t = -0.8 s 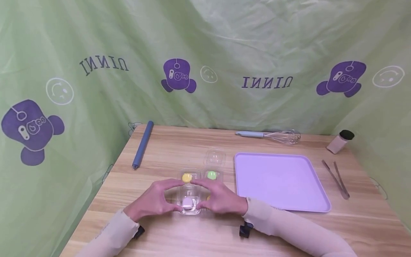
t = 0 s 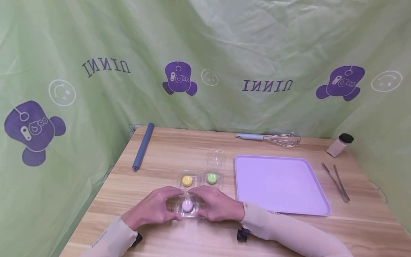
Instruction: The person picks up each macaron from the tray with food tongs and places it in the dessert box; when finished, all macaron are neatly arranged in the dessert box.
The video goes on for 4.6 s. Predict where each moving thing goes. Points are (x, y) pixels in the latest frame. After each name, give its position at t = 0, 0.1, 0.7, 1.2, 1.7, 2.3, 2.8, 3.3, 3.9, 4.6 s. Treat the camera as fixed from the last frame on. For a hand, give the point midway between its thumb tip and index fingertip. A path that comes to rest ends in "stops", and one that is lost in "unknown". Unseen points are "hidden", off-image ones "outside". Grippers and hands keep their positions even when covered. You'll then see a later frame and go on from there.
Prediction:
left hand: (182, 208) (182, 208) (186, 208) (187, 209) (184, 209) (183, 208) (178, 168) (198, 138) (209, 155) (211, 157)
right hand: (191, 205) (191, 205) (194, 206) (195, 208) (191, 208) (193, 204) (204, 165) (226, 137) (223, 157) (221, 157)

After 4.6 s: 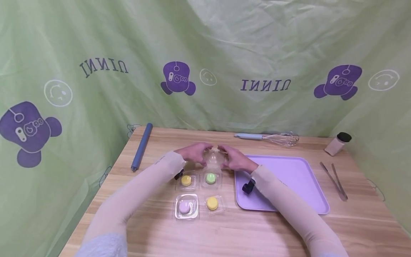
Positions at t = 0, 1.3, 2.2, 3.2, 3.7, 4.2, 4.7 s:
clear plastic dessert box lid: (215, 158) (210, 153) (213, 158) (214, 197) (216, 201) (216, 203) hidden
left hand: (210, 156) (203, 142) (207, 155) (215, 200) (215, 204) (213, 205) unknown
right hand: (220, 157) (217, 152) (220, 153) (219, 199) (219, 201) (220, 205) unknown

